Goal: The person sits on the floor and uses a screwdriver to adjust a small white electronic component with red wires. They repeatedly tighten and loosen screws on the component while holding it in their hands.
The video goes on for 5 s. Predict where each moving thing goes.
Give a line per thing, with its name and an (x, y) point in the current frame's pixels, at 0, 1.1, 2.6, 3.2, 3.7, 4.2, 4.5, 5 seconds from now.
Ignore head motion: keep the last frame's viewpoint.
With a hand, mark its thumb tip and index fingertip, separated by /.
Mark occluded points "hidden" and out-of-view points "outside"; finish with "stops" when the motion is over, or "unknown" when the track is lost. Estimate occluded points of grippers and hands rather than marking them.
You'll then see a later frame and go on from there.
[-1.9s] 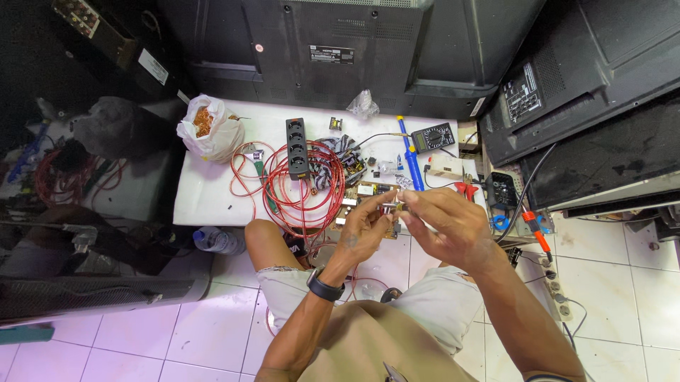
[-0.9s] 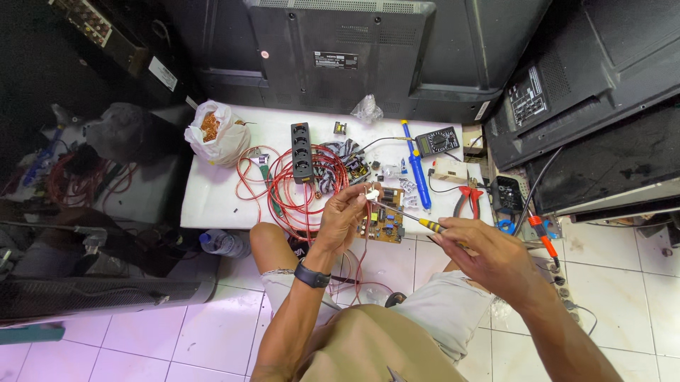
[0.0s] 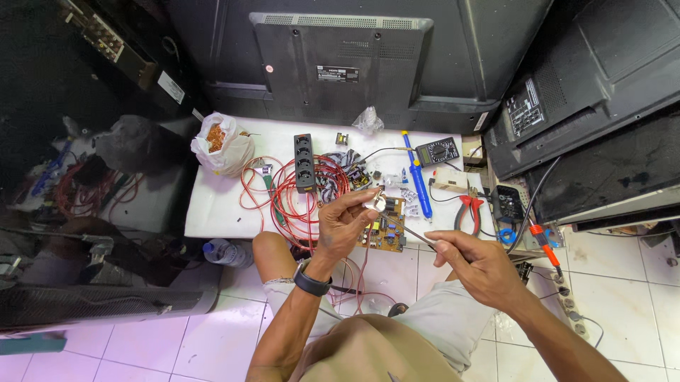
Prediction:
yellow and black screwdriver: (433, 244) (445, 242) (395, 209) (392, 205) (394, 207) (426, 223) stops
white two-pin plug insert with red wires: (378, 203) (380, 205) (378, 200) (376, 201) (374, 203) (357, 200) (359, 203) (357, 206)
left hand: (377, 213)/(372, 194) (378, 216)/(373, 198) (367, 203)/(375, 190) (364, 203)/(377, 196) (377, 217)/(375, 194) (356, 210)/(360, 192) stops
right hand: (441, 246)/(424, 238) (447, 250)/(451, 235) (378, 212)/(380, 211) (378, 211)/(379, 216) (383, 214)/(387, 210) (437, 237)/(432, 230) (441, 236)/(431, 229) (435, 235)/(425, 227)

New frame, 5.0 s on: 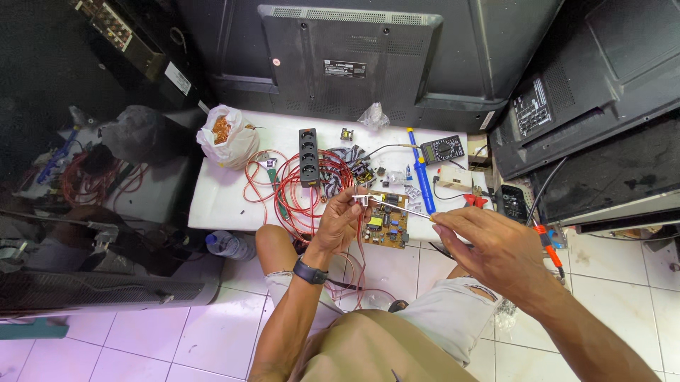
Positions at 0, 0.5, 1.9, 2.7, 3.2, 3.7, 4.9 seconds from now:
yellow and black screwdriver: (428, 216) (411, 215) (426, 219) (428, 210) (424, 214) stops
left hand: (360, 207)/(364, 189) (352, 213)/(357, 199) (359, 206)/(372, 198) (352, 190)/(365, 184) (357, 190)/(364, 182) (362, 190)/(369, 190) (368, 195)/(373, 193)

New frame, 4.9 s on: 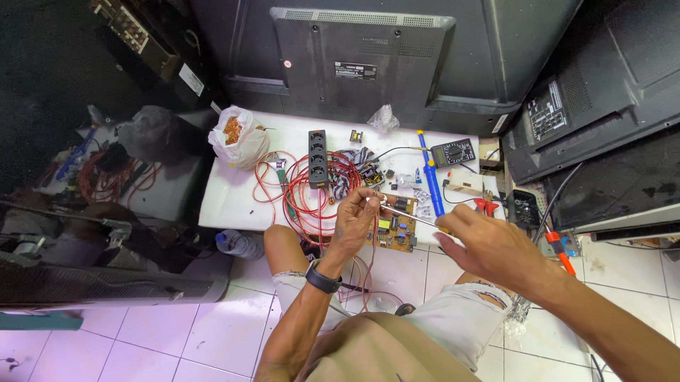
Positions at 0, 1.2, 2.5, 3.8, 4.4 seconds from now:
yellow and black screwdriver: (433, 225) (396, 224) (392, 234) (405, 255) (395, 228)
white two-pin plug insert with red wires: (376, 201) (366, 196) (378, 202) (379, 205) (358, 195)
left hand: (376, 198)/(381, 197) (347, 188)/(372, 188) (363, 195)/(381, 197) (364, 197)/(381, 195) (340, 183)/(361, 183)
right hand: (440, 238)/(441, 228) (415, 246)/(397, 227) (397, 245)/(387, 230) (391, 234)/(387, 233) (398, 232)/(386, 215)

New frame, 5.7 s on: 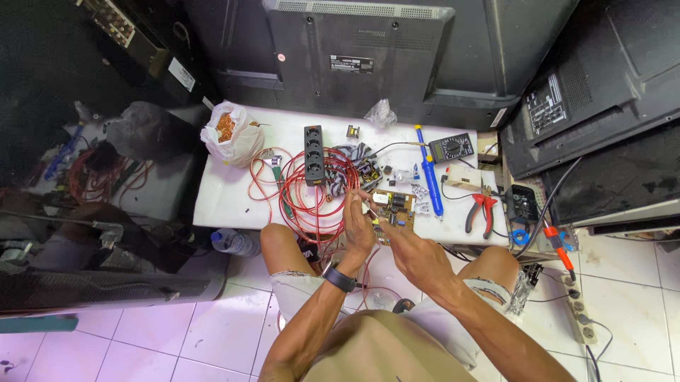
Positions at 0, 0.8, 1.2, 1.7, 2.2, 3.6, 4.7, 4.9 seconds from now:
yellow and black screwdriver: (385, 226) (387, 229) (390, 230) (389, 233) (401, 244) (459, 192) stops
white two-pin plug insert with red wires: (363, 207) (365, 206) (365, 215) (372, 222) (371, 222) (400, 212) (408, 218) (401, 227)
left hand: (354, 196)/(371, 200) (358, 198)/(366, 191) (361, 200)/(374, 215) (372, 209)/(382, 223) (366, 207)/(384, 216) (397, 201)/(393, 200) (406, 225)/(405, 212) (392, 232)/(393, 224)
right hand: (394, 241)/(378, 222) (388, 236)/(382, 222) (391, 239)/(381, 231) (393, 242)/(386, 240) (395, 249)/(394, 247) (392, 221)/(398, 196) (416, 211)/(410, 216) (400, 222)/(400, 226)

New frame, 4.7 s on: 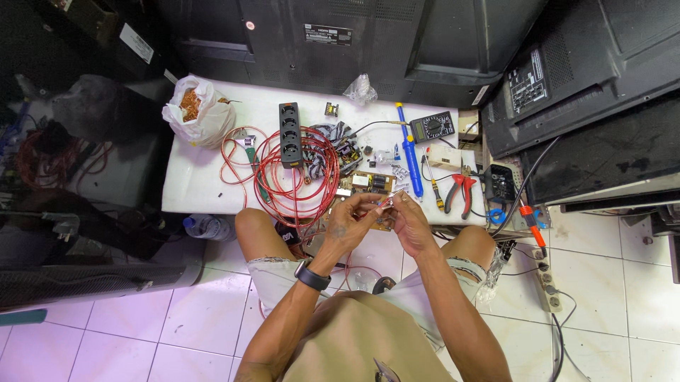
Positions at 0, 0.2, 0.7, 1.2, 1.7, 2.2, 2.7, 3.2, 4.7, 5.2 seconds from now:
white two-pin plug insert with red wires: (387, 203) (380, 211) (367, 200) (358, 204) (359, 204) (379, 197) (390, 196) (388, 197) (396, 181) (376, 200)
clear plastic plug housing: (401, 174) (401, 174) (401, 174) (401, 174) (399, 170) (403, 185) (388, 197) (383, 199) (393, 198) (400, 196)
left hand: (384, 210)/(384, 196) (371, 217)/(371, 209) (355, 212)/(356, 205) (348, 215)/(349, 207) (348, 215)/(349, 208) (368, 208)/(369, 198) (376, 205)/(371, 180) (375, 203)/(368, 179) (378, 194)/(374, 181) (365, 209)/(364, 205)
right hand: (395, 195)/(389, 200) (379, 206)/(379, 210) (395, 193)/(405, 190) (397, 178)/(406, 170) (394, 177)/(403, 167) (396, 196)/(399, 172) (385, 210)/(385, 181) (382, 213)/(380, 181) (392, 206)/(396, 178) (397, 207)/(399, 181)

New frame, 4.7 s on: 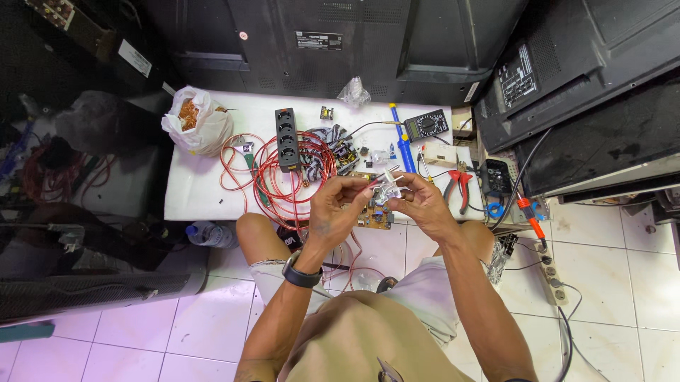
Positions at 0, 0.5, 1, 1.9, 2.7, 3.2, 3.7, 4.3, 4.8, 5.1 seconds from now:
white two-pin plug insert with red wires: (389, 178) (371, 198) (385, 236) (388, 223) (385, 223) (385, 220) (391, 215) (396, 208) (397, 203) (399, 202)
clear plastic plug housing: (385, 193) (390, 192) (378, 227) (382, 220) (378, 222) (378, 217) (382, 213) (387, 213) (387, 206) (390, 205)
left hand: (371, 191)/(367, 178) (360, 207)/(360, 204) (373, 244)/(374, 239) (374, 229)/(370, 210) (367, 232)/(374, 214) (370, 225)/(371, 211) (376, 224)/(376, 208) (373, 220)/(376, 209) (373, 209)/(375, 201) (379, 208)/(377, 201)
right hand: (387, 203)/(390, 176) (392, 204)/(393, 178) (381, 237)/(384, 212) (384, 237)/(386, 203) (383, 238)/(384, 197) (375, 238)/(379, 198) (385, 222)/(388, 198) (401, 209)/(396, 196) (392, 218)/(395, 186) (393, 213)/(397, 188)

